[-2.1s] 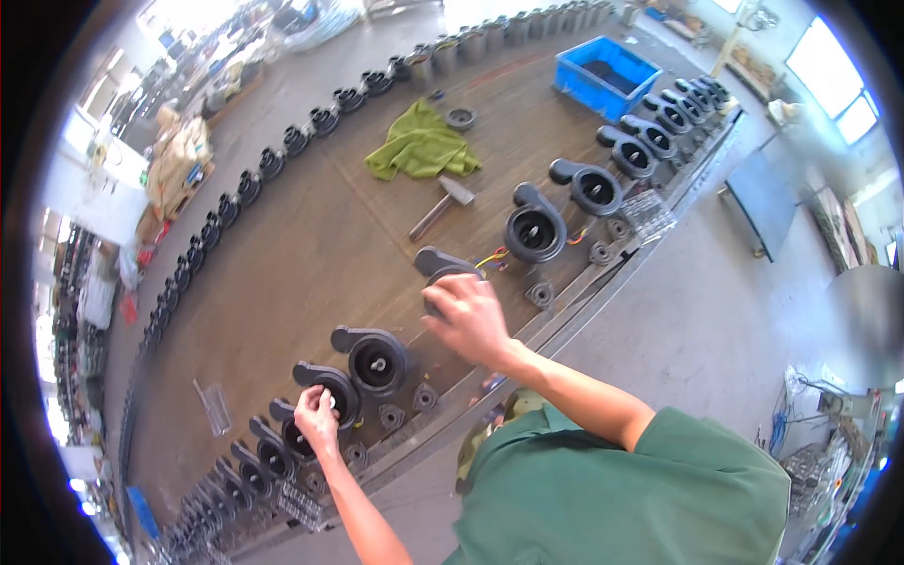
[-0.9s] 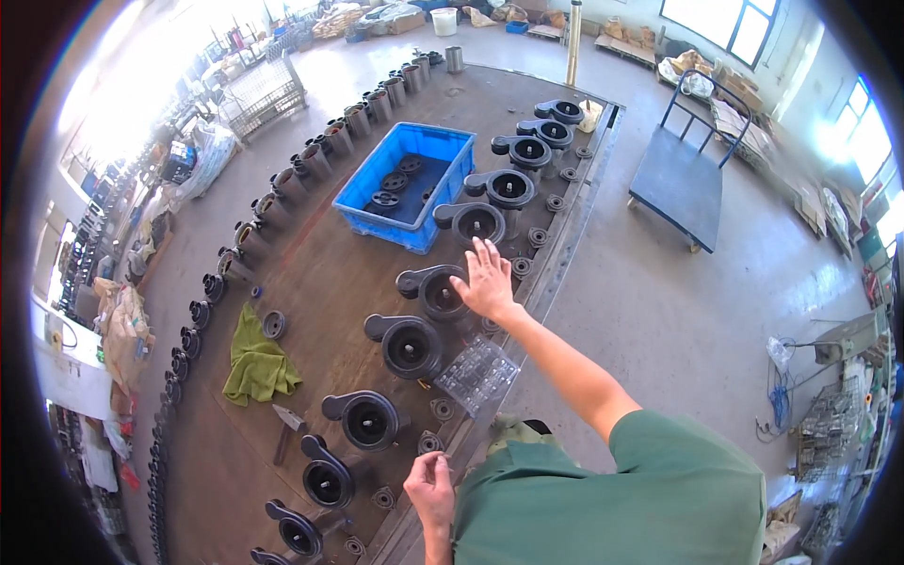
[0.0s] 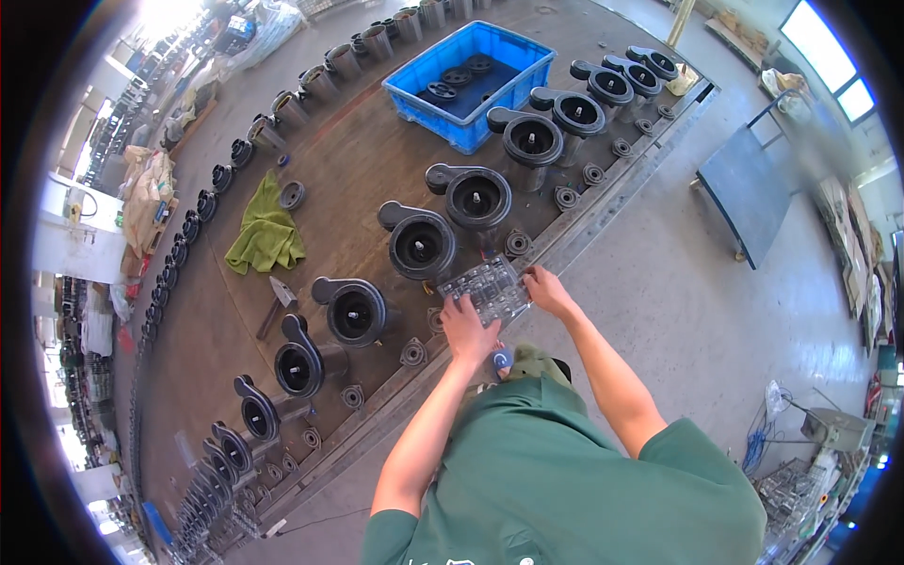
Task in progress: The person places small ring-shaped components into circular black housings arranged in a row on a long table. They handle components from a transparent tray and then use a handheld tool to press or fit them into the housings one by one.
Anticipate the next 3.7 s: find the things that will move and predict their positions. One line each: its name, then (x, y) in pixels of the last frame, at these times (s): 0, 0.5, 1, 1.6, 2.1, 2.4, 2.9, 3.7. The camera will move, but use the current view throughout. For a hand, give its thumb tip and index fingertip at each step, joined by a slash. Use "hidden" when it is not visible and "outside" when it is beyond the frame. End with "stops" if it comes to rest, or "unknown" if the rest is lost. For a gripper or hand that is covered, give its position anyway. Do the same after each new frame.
transparent tray of ring components: (487, 292) (503, 293) (491, 271) (506, 295) (515, 306) (512, 300) (505, 298) (495, 292)
clear plastic tray lid: (487, 291) (503, 290) (493, 268) (507, 293) (515, 305) (512, 300) (505, 298) (492, 290)
left hand: (491, 319)/(465, 295) (526, 315)/(507, 292) (496, 301)/(490, 295) (542, 315)/(537, 315) (543, 328)/(537, 320) (542, 322)/(535, 310) (547, 322)/(539, 304) (514, 305)/(506, 304)
right hand: (526, 277)/(527, 276) (527, 294)/(527, 297) (499, 283)/(508, 289) (546, 306)/(538, 301) (548, 320)/(543, 310) (542, 314)/(530, 303) (525, 324)/(520, 310) (527, 343)/(518, 321)

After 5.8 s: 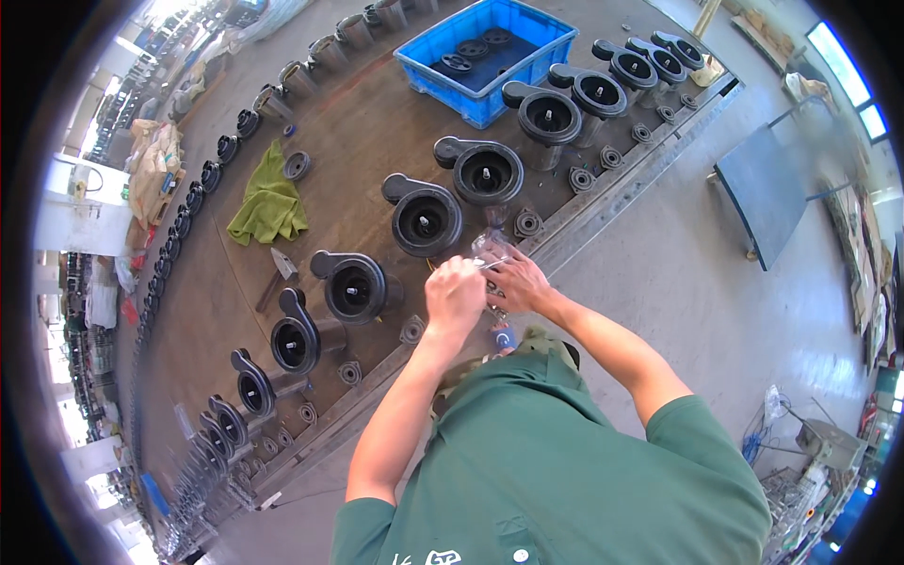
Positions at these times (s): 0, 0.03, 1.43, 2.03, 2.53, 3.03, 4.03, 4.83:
transparent tray of ring components: (490, 282) (489, 284) (496, 273) (498, 270) (500, 270) (491, 267) (490, 263) (492, 277)
clear plastic tray lid: (487, 254) (482, 255) (360, 184) stops
left hand: (479, 275)/(474, 276) (468, 277)/(464, 278) (483, 311)/(488, 315) (509, 305)/(511, 306) (486, 304)/(472, 309) (497, 290)/(500, 293) (496, 283)/(501, 285) (478, 285)/(491, 284)
right hand: (487, 296)/(477, 263) (486, 296)/(476, 263) (516, 284)/(519, 280) (514, 281)/(521, 267) (512, 277)/(520, 265) (511, 279)/(520, 268) (515, 281)/(520, 268) (517, 285)/(517, 277)

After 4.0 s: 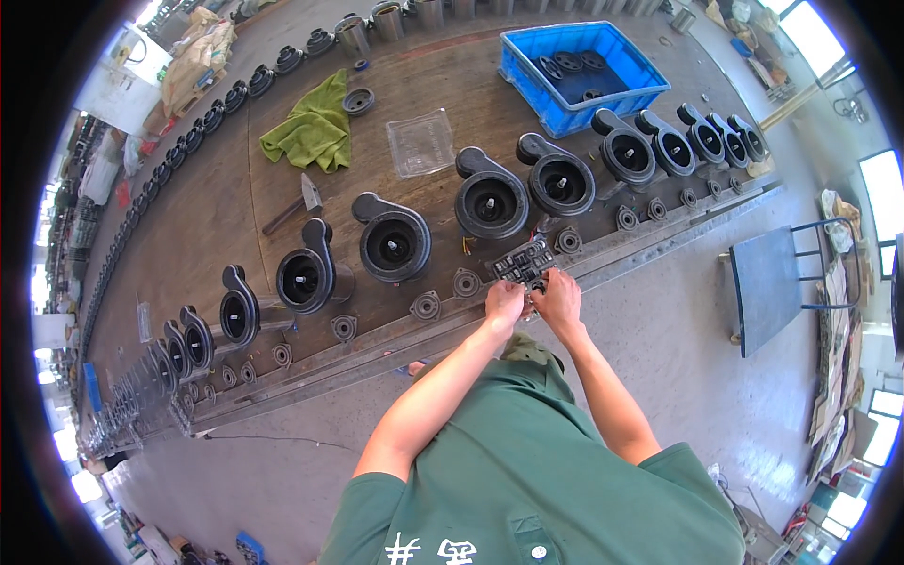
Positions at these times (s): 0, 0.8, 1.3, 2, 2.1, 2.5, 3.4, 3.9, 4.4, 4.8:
small white-faced seal ring: hidden (508, 293) (458, 286) (394, 242) (393, 246) (338, 258) (308, 278) stops
small white-faced seal ring: hidden hidden hidden (553, 277) (555, 275) (537, 270) (513, 267) (404, 313) (415, 328) (402, 299)
left hand: (519, 286)/(522, 289) (505, 282)/(516, 285) (448, 282)/(456, 276) (388, 238)/(386, 239) (389, 237)/(385, 239) (330, 252)/(338, 242) (305, 276)/(309, 275) (400, 328)/(392, 298) (423, 336)/(419, 319) (407, 294)/(411, 299)
right hand: (539, 290)/(547, 279) (542, 294)/(544, 287) (537, 294)/(543, 288) (557, 279)/(559, 276) (563, 276)/(559, 272) (549, 269)/(529, 258) (521, 241)/(513, 259) (425, 303)/(415, 294) (428, 316)/(417, 316) (478, 235)/(474, 236)

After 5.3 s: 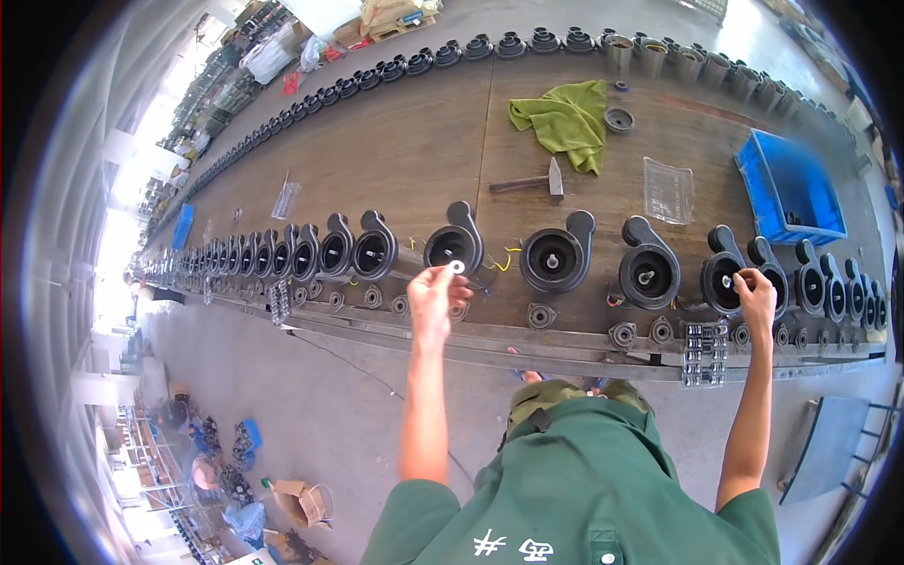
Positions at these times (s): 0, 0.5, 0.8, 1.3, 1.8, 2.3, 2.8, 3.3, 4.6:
small white-faced seal ring: (456, 267) (448, 250) (452, 252) (452, 252) (452, 252) (452, 252) (452, 252) (452, 252) hidden
small white-faced seal ring: (737, 282) (672, 294) (637, 307) (686, 310) (764, 283) (743, 283) stops
left hand: (455, 266)/(457, 271) (454, 249)/(455, 256) (422, 257)/(423, 258) (433, 295)/(439, 297) (666, 364)/(664, 361) (703, 375)/(691, 371) (658, 364)/(655, 363) (674, 380)/(670, 386) (778, 359)/(787, 358)
right hand: (740, 275)/(741, 275) (682, 296)/(680, 281) (632, 290)/(623, 298) (695, 304)/(685, 302) (773, 286)/(766, 282) (772, 281)/(772, 275) (694, 377)/(707, 373) (703, 376)/(712, 372) (786, 368)/(781, 364)

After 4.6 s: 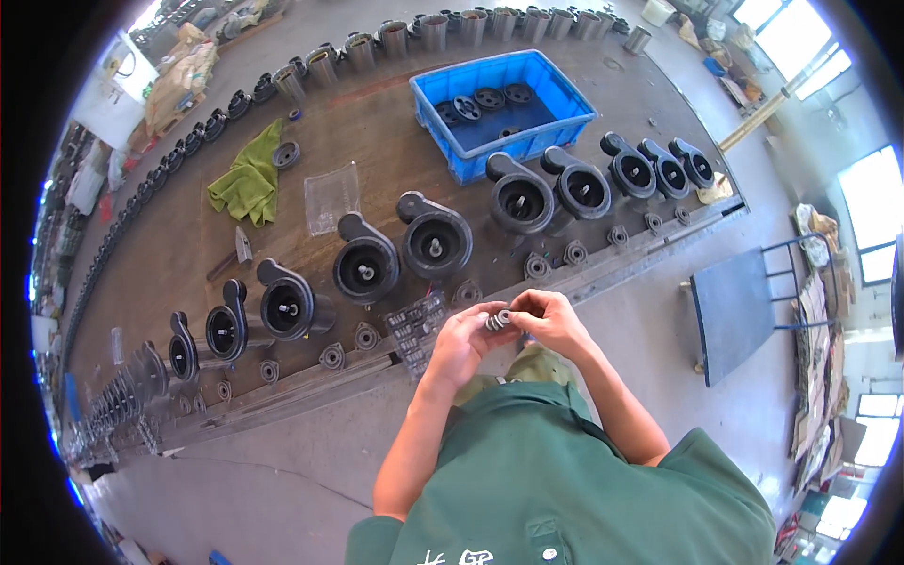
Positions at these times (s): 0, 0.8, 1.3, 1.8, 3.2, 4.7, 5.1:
small metal seal ring: (493, 322) (582, 240) (507, 209) (521, 202) (521, 202) hidden hidden
small metal seal ring: (504, 316) (603, 223) (578, 192) (579, 194) (579, 194) hidden hidden
left hand: (486, 314)/(506, 305) (575, 240)/(576, 231) (509, 200)/(503, 199) (495, 191)/(501, 197) (627, 169)/(621, 173) (548, 366)/(540, 370) (491, 490)/(497, 485)
right hand: (513, 315)/(510, 312) (605, 231)/(602, 227) (575, 201)/(576, 187) (586, 190)/(588, 182) (685, 171)/(683, 161) (618, 317)/(612, 310) (518, 383)/(514, 372)

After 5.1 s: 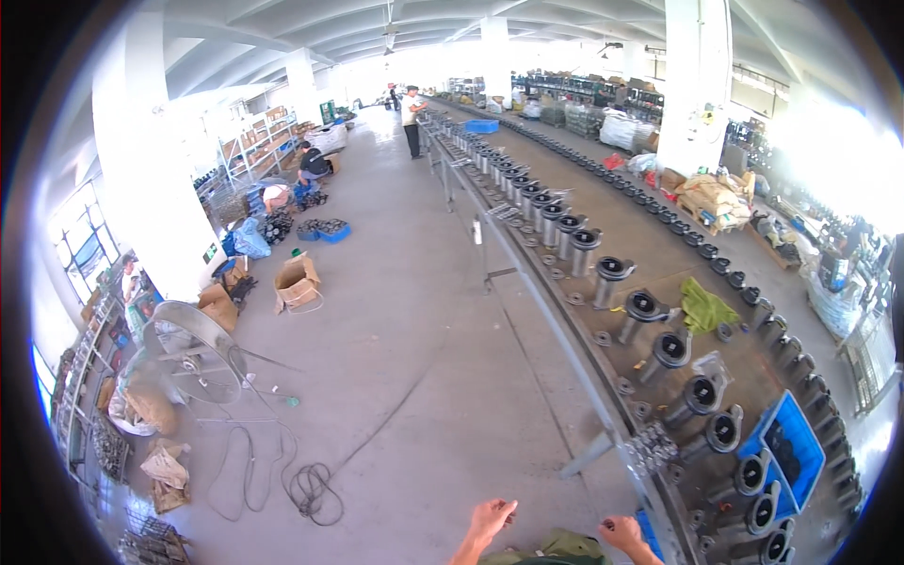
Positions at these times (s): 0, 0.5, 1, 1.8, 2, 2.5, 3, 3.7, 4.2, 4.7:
left hand: (515, 502)/(514, 509) (369, 454)/(367, 460) (357, 426)/(360, 429) (340, 249)/(341, 252) (357, 231)/(357, 233) (368, 223)/(367, 226) (381, 174)/(382, 177) (382, 167)/(382, 168) (382, 156)/(381, 157) (388, 151)/(387, 151)
right hand: (599, 527)/(604, 525) (529, 460)/(535, 464) (465, 353)/(471, 358) (418, 324)/(422, 328) (419, 292)/(422, 297) (430, 200)/(432, 204) (425, 200)/(427, 202) (420, 150)/(421, 153) (411, 139)/(413, 141) (415, 122)/(417, 123)

